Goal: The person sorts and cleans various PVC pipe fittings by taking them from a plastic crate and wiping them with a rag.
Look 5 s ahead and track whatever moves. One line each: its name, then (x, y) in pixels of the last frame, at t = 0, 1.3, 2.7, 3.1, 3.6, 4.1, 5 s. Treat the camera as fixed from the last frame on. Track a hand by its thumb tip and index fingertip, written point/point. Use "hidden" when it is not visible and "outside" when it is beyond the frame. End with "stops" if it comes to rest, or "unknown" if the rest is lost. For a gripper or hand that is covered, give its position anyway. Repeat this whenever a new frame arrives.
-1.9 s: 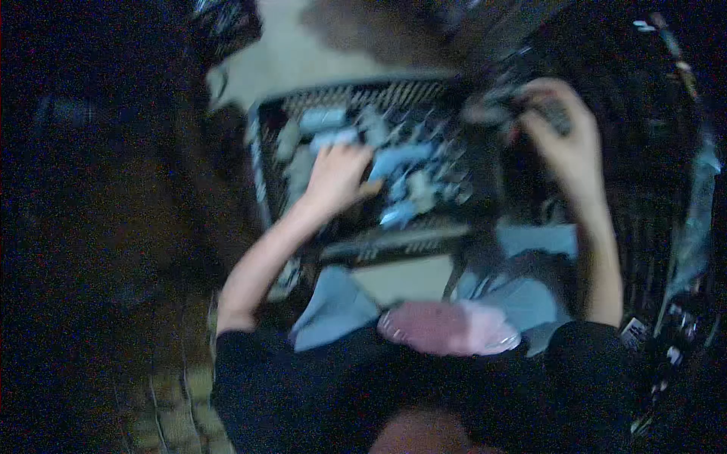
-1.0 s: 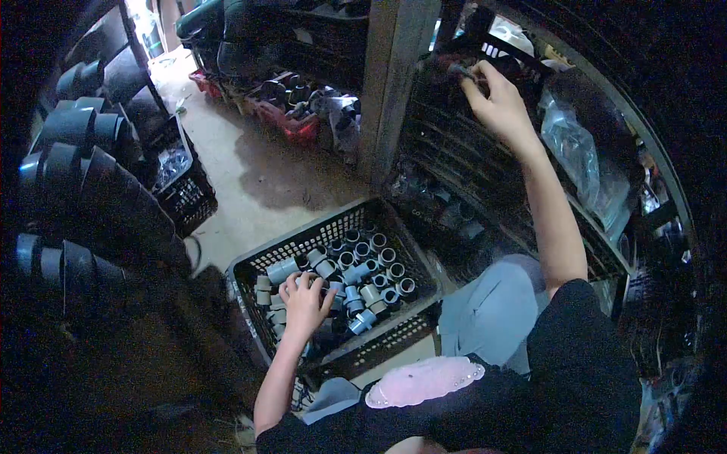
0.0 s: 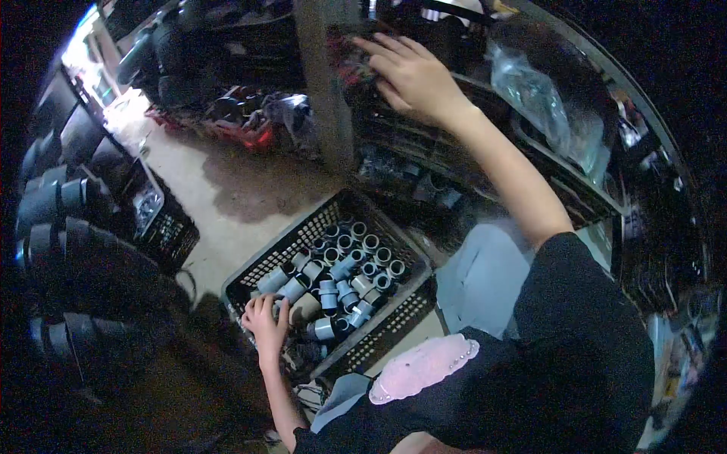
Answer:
black crate of small pipe fittings: (329, 289) (318, 294) (319, 273) (339, 248) (392, 260) (418, 284) (462, 294)
left hand: (285, 304)/(275, 299) (250, 328)/(241, 335) (240, 337)/(231, 346) (228, 341)/(216, 351) (307, 331)/(296, 342) (357, 338)/(343, 348) (441, 322)/(432, 332)
right hand: (381, 83)/(372, 59) (392, 227)/(393, 221) (380, 185)/(393, 179) (434, 160)/(450, 157) (452, 190)/(464, 200) (481, 224)/(482, 214) (495, 254)/(501, 242)

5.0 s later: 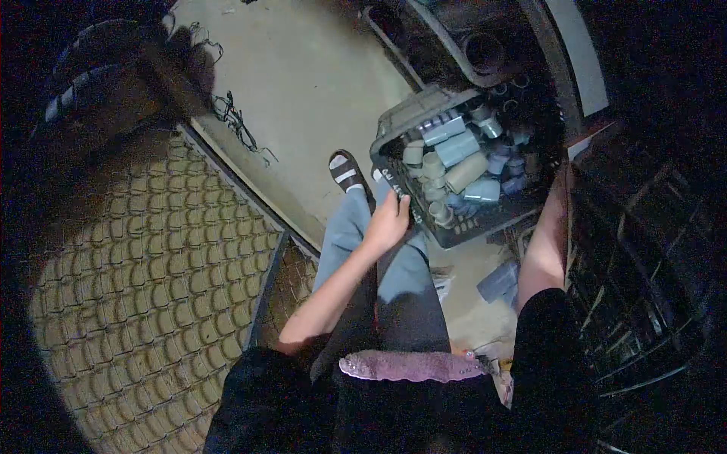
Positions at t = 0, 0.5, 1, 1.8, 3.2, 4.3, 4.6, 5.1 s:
black crate of small pipe fittings: (468, 161) (490, 142) (525, 124) hidden hidden hidden hidden hidden
small beige PVC fitting: (140, 6) (140, 6) (140, 6) (140, 6) hidden outside outside hidden
left hand: (407, 195)/(397, 198) (466, 171)/(458, 171) (514, 149)/(508, 150) (221, 32)/(222, 37) outside outside outside outside
right hand: (545, 135)/(562, 126) (482, 206)/(528, 187) (516, 192)/(542, 159) (522, 160)/(548, 162) outside outside outside outside

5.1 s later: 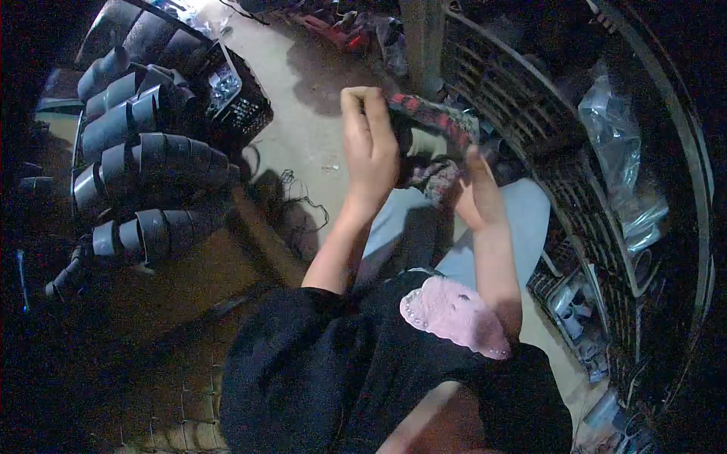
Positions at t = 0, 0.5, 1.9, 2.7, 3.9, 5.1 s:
dark red-patterned rag: (437, 127) (432, 151) (442, 136) (410, 131) (486, 78) (400, 216)
black crate for large pipe fittings: (511, 91) (511, 91) (511, 91) (511, 91) (520, 54) (480, 106)
clear plastic bag: (613, 138) (613, 138) (613, 138) (613, 138) (610, 95) (623, 120)
left hand: (376, 92)/(379, 97) (357, 148)/(398, 160) (420, 139)/(416, 107) (392, 102)/(420, 104) (504, 48)/(515, 68) (387, 171)/(406, 182)
right hand: (465, 145)/(448, 128) (481, 138)/(446, 124) (449, 184)/(458, 161) (595, 274)/(605, 255) (583, 151)/(605, 136) (627, 155)/(640, 156)

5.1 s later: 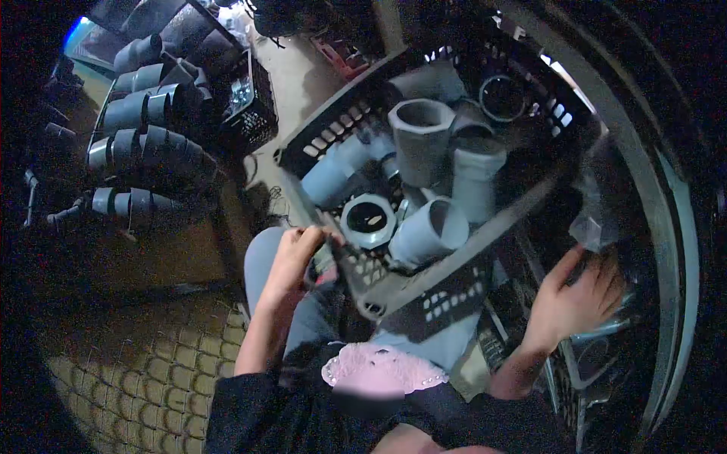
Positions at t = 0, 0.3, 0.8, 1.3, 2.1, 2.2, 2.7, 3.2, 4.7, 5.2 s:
dark red-patterned rag: (323, 268) (289, 276) (321, 258) (268, 270) (272, 294) (271, 293) (240, 262) (242, 235) (255, 254) (245, 251)
black crate for large pipe fittings: (426, 176) (398, 189) (388, 188) (339, 239) (319, 227) (318, 228) (300, 242) (296, 217) (301, 215) (297, 223)
clear plastic bag: (595, 204) (606, 206) (638, 187) hidden hidden hidden hidden hidden hidden hidden
left hand: (317, 225)/(336, 238) (282, 238)/(298, 252) (312, 223)/(323, 237) (255, 247)/(261, 258) (270, 269)/(267, 274) (268, 270)/(267, 272) (245, 236)/(238, 243) (208, 209)/(219, 200) (246, 236)/(257, 233) (244, 239)/(254, 236)
right hand: (584, 246)/(601, 248) (601, 252)/(612, 253) (531, 92)/(554, 86) (440, 183)/(460, 185) (433, 239)/(449, 246) (439, 241)/(452, 245) (427, 157)/(435, 180) (398, 168)/(416, 145) (399, 125)/(400, 134) (412, 108)/(396, 124)

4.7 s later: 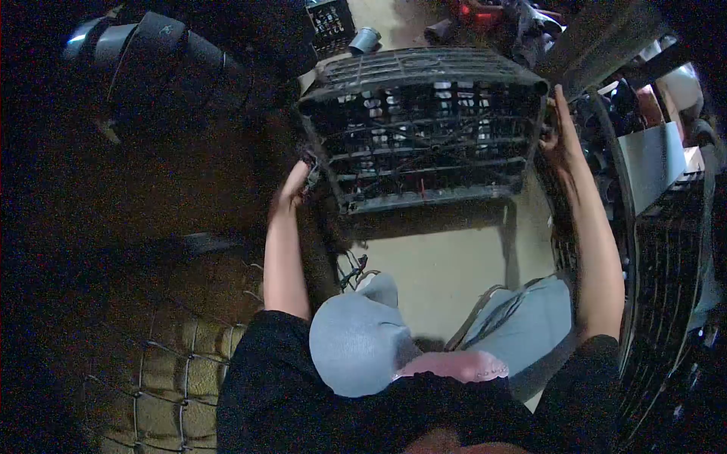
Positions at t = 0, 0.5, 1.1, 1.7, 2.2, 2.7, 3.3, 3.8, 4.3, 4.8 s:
dark red-patterned rag: (310, 170) (300, 161) (303, 197) (329, 225) (370, 280) (367, 263) (361, 224) (356, 258) (498, 223) (510, 223)
black crate for large pipe fittings: (423, 131) (424, 137) (428, 141) (459, 148) (504, 220) (499, 219) (486, 217) (469, 220) (464, 230) (470, 232)
left hand: (310, 143)/(317, 146) (309, 144)/(314, 148) (309, 181)/(325, 187) (338, 210)/(344, 213) (388, 266)/(387, 263) (387, 167)/(405, 181) (387, 203)/(377, 199) (366, 282)/(364, 260) (483, 215)/(503, 199) (500, 237)/(516, 235)
right hand: (558, 86)/(536, 95) (569, 77)/(542, 84) (602, 59)/(566, 55) (679, 134)/(641, 100) (658, 215)/(652, 189) (666, 239)/(670, 212) (606, 205)/(603, 203) (576, 194)/(558, 190) (565, 194)/(558, 192) (561, 201)/(556, 199)

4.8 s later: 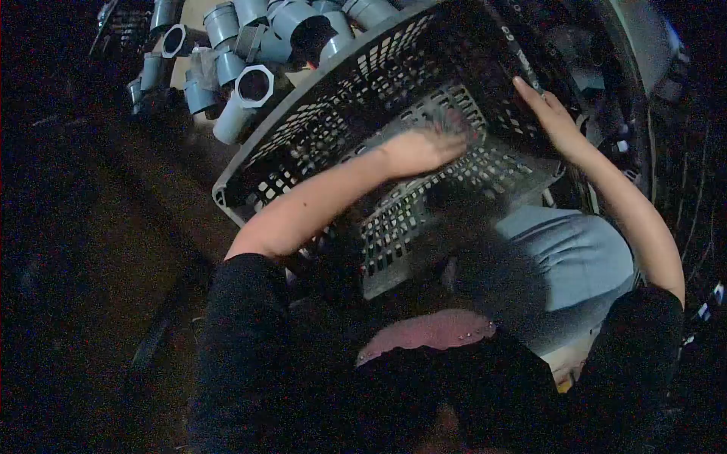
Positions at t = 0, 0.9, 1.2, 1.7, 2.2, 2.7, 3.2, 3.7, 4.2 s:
dark red-patterned rag: (448, 127) (431, 159) (364, 183) (332, 133) (434, 79) (421, 96) (373, 163) (457, 155) (425, 138)
black crate for large pipe fittings: (398, 153) (396, 157) (386, 151) (383, 154) (394, 140) (398, 150) (392, 191) stops
left hand: (440, 151)/(462, 142) (413, 170)/(415, 167) (359, 194)/(363, 186) (332, 170)/(334, 162) (434, 93)/(463, 83) (343, 186)/(335, 179) (331, 202)/(370, 142) (327, 230)/(350, 186) (227, 97)/(226, 84)
right hand: (519, 92)/(509, 83) (529, 84)/(519, 65) (521, 88)/(504, 68) (515, 85)/(514, 82) (532, 107)/(538, 126) (531, 117)/(540, 109) (389, 271)/(415, 136) (412, 104)/(426, 87) (406, 116)/(412, 110)

